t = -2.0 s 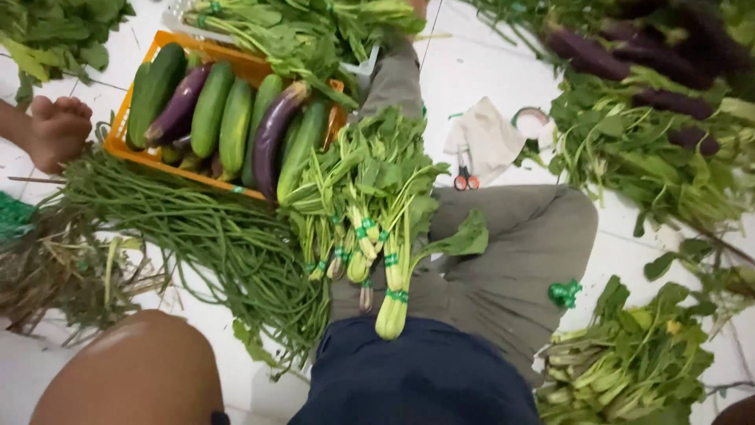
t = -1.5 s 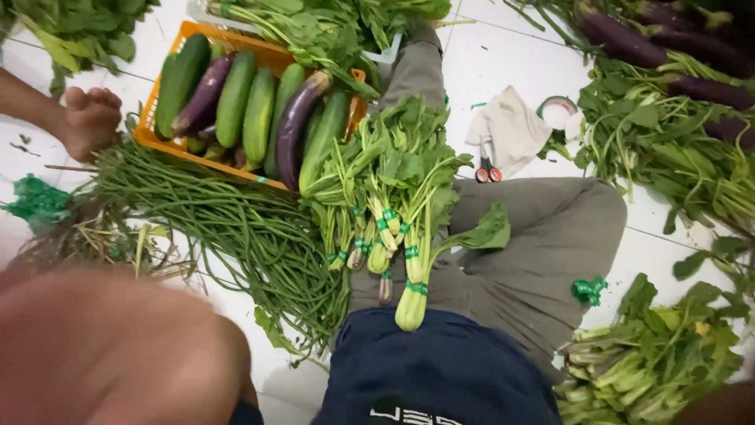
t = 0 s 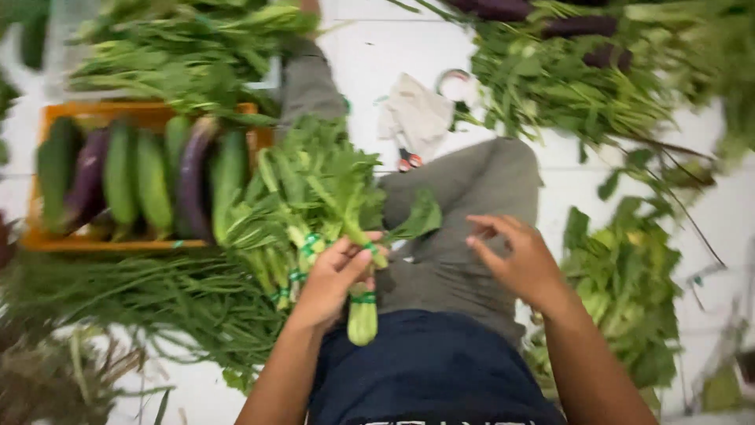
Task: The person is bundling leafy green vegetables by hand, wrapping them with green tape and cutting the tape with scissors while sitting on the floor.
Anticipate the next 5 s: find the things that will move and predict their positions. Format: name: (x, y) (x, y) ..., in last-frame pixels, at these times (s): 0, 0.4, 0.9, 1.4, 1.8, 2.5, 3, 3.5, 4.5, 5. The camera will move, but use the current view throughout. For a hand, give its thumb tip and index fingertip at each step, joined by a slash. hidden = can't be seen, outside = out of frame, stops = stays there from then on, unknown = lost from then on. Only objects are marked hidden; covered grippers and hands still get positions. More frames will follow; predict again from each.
black and orange scissors: (406, 155) (406, 155) (375, 145) (388, 155) (430, 164) (424, 309) (419, 312) (423, 311) (421, 311) (412, 305)
thin bunch of leafy greens: (355, 227) (353, 228) (350, 219) (361, 216) (358, 210) (372, 233) (370, 233) (377, 235) (382, 239) (382, 232)
green tape strip: (370, 249) (360, 253) (355, 248) (363, 240) (363, 237) (383, 261) (381, 260) (386, 264) (393, 268) (390, 259)
left hand: (370, 256)/(378, 238) (360, 253)/(373, 240) (354, 251)/(357, 247) (362, 246)/(367, 240) (362, 246)/(371, 234) (381, 272)/(388, 254) (381, 272)/(385, 249) (385, 277)/(389, 258) (392, 278)/(394, 261) (395, 272)/(398, 257)
right hand: (474, 248)/(473, 224) (494, 237)/(496, 227) (379, 165)/(392, 157) (389, 168)/(396, 152) (444, 183)/(431, 171) (436, 332)/(419, 310) (432, 334)/(415, 314) (438, 332)/(417, 315) (432, 334)/(418, 311) (427, 324)/(416, 308)

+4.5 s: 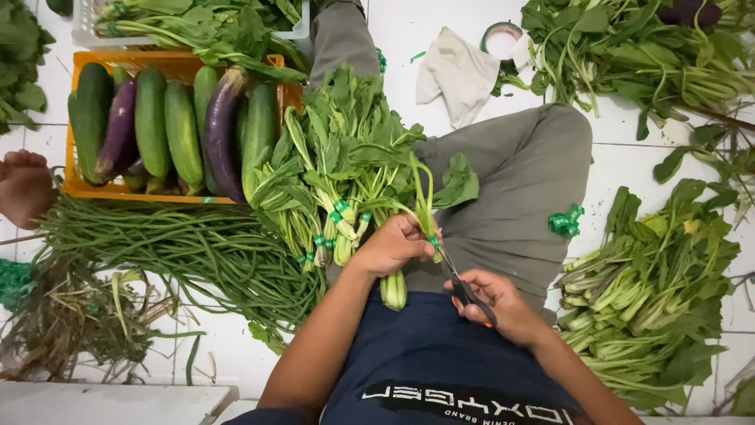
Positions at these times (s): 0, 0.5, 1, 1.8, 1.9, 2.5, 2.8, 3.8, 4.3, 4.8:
black and orange scissors: (461, 288) (457, 282) (477, 281) (495, 246) (498, 244) (498, 249) (500, 251) (493, 251) (583, 233) (583, 223)
thin bunch of leafy greens: (425, 210) (426, 203) (442, 213) (451, 215) (455, 211) (454, 210) (420, 222) (445, 232) (407, 211) (408, 213)
green tape strip: (433, 241) (432, 232) (440, 243) (452, 244) (454, 244) (456, 243) (455, 250) (453, 256) (580, 207) (566, 213)
left hand: (431, 251)/(435, 234) (436, 245)/(440, 230) (443, 253)/(435, 240) (455, 265)/(444, 239) (453, 263)/(444, 236) (455, 261)/(454, 243) (459, 260)/(455, 243) (460, 278)/(453, 257) (443, 259)/(425, 242) (441, 256)/(424, 244)
right hand: (465, 313)/(452, 288) (463, 302)/(452, 284) (479, 300)/(466, 276) (460, 250)/(486, 236) (462, 247)/(488, 236) (462, 251)/(488, 239) (461, 258)/(486, 242) (460, 264)/(481, 241) (550, 240)/(571, 220) (557, 227)/(580, 214)

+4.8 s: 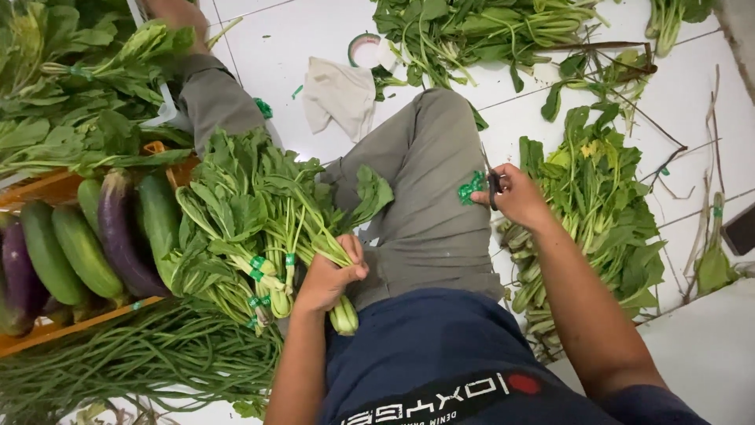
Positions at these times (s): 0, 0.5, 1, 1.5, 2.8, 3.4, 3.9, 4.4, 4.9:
black and orange scissors: (493, 187) (399, 222) (577, 153) (611, 202) (433, 239) (426, 248) (412, 298) (389, 310) (384, 308)
thin bunch of leafy greens: (328, 242) (379, 235) (542, 160) (595, 181) hidden hidden hidden hidden hidden
broad-leaved bunch of greens: (238, 240) (238, 240) (238, 240) (238, 240) (214, 244) (138, 259) (264, 236) (285, 241) (284, 242)
green tape strip: hidden hidden hidden hidden (232, 268) (173, 299) (307, 263) (331, 268) (332, 272)
left hand: (372, 270)/(355, 264) (396, 285)/(389, 267) (405, 273)/(404, 249) (398, 267)/(402, 250) (237, 280)/(230, 281) (183, 313)/(182, 308) (311, 284)/(306, 264) (332, 289)/(326, 273) (336, 291)/(330, 280)
right hand: (473, 198)/(489, 179) (380, 249)/(391, 213) (530, 163)/(561, 144) (607, 221)/(620, 197) (414, 260)/(412, 218) (414, 274)/(411, 234) (406, 339)/(387, 287) (400, 355)/(384, 318) (399, 348)/(382, 316)

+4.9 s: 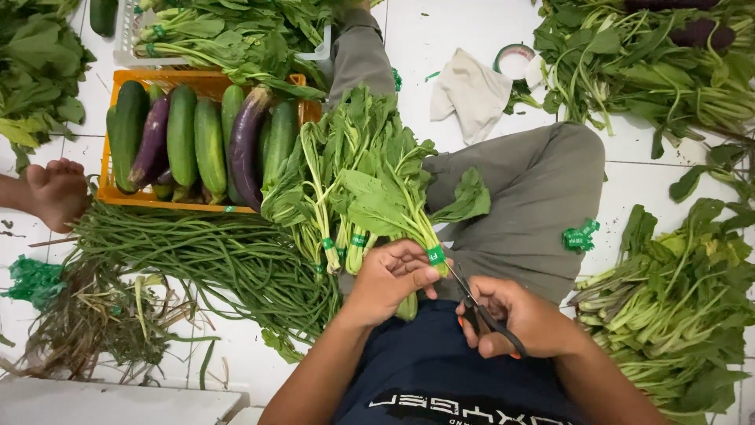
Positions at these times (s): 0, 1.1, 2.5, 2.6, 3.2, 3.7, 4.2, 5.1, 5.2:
black and orange scissors: (475, 309) (470, 309) (486, 288) (483, 290) (525, 262) (554, 251) (670, 250) (603, 250) (606, 245)
broad-leaved bunch of greens: (399, 210) (395, 213) (471, 227) (467, 226) (454, 214) (402, 231) (406, 234) (404, 224) (403, 228)
green tape strip: (435, 255) (434, 258) hidden hidden (463, 267) (497, 258) hidden hidden hidden
left hand: (433, 274)/(430, 261) (433, 282)/(428, 268) (447, 278)/(467, 259) (452, 293)/(465, 262) (432, 267)/(448, 260) (406, 249)/(417, 259) (412, 247)/(421, 259) (390, 231)/(419, 246) (402, 238)/(426, 242)
right hand: (484, 352)/(465, 316) (467, 344)/(455, 320) (460, 278)/(474, 271) (459, 275)/(470, 270) (483, 268)/(503, 258) (524, 260)/(538, 246) (660, 246)/(668, 229) (578, 238)/(601, 230) (568, 237)/(597, 227)

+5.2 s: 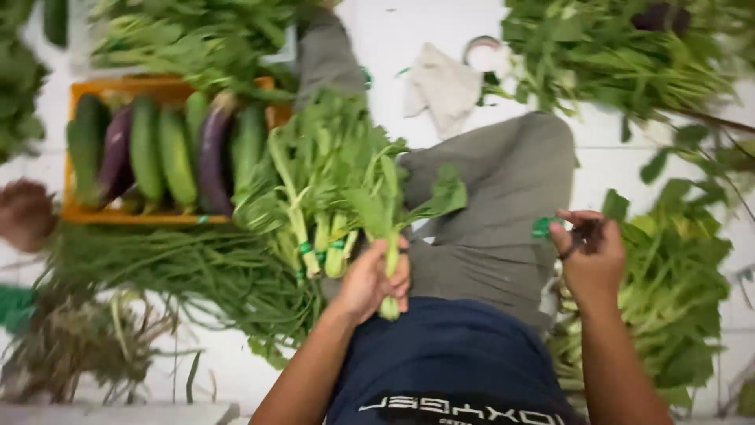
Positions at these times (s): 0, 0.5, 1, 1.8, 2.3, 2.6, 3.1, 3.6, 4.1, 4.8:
black and orange scissors: (580, 236) (476, 263) (618, 240) (693, 289) (669, 256) (553, 252) (492, 278) (466, 318) (453, 319) (449, 315)
broad-leaved bunch of greens: (383, 227) (443, 217) (594, 192) (686, 268) hidden hidden hidden hidden hidden hidden
long-stemmed bunch of greens: (357, 213) (357, 213) (357, 213) (357, 213) (362, 184) (351, 182) (314, 193) (371, 208) (385, 213) (389, 211)
green tape strip: (358, 225) (358, 225) hidden hidden (351, 206) (348, 212) (324, 229) (391, 249) (403, 255) (409, 254)
left hand: (383, 237)/(406, 240) (437, 277)/(423, 226) (398, 251)/(391, 213) (366, 247)/(336, 219) (343, 228)/(342, 236) (350, 236)/(363, 237) (351, 261)/(358, 225) (413, 278)/(410, 216) (418, 284)/(422, 227) (420, 286)/(437, 247)
right hand: (545, 229)/(572, 218) (441, 258)/(459, 230) (576, 229)/(607, 208) (670, 296)/(691, 291) (629, 257)/(651, 248) (529, 265)/(543, 221) (469, 310)/(465, 240) (452, 363)/(457, 304) (452, 368)/(455, 323) (445, 359)/(449, 313)

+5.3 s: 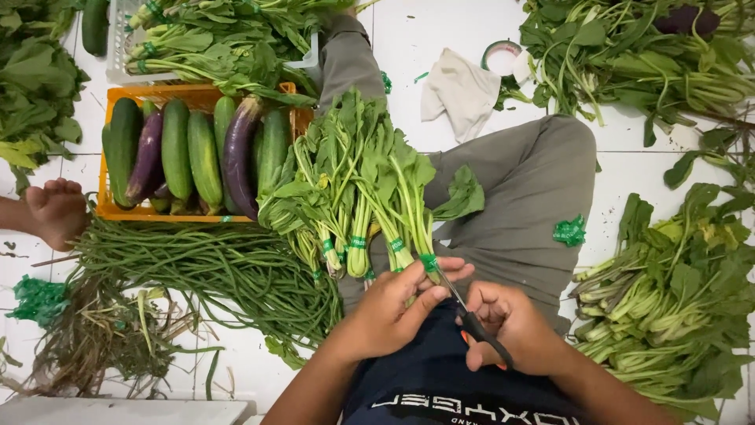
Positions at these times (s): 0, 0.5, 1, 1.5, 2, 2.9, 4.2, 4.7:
black and orange scissors: (471, 321) (502, 304) (492, 285) (491, 282) (509, 270) (640, 247) outside hidden
long-stemmed bunch of greens: (412, 220) (447, 232) (448, 222) (456, 221) (492, 230) (374, 209) outside hidden
green tape strip: (428, 262) (457, 297) (454, 270) (456, 270) (455, 260) (625, 229) hidden hidden
left hand: (438, 296)/(454, 268) (446, 311)/(452, 296) (456, 302)/(464, 247) (453, 292)/(456, 267) (457, 280)/(453, 283) (360, 238)/(363, 269) (319, 233)/(334, 220) (331, 248)/(320, 242)
right hand: (470, 365)/(468, 322) (503, 343)/(489, 307) (469, 302)/(487, 260) (472, 288)/(496, 259) (472, 273)/(498, 254) (621, 247)/(644, 231) outside (680, 317)/(679, 318)

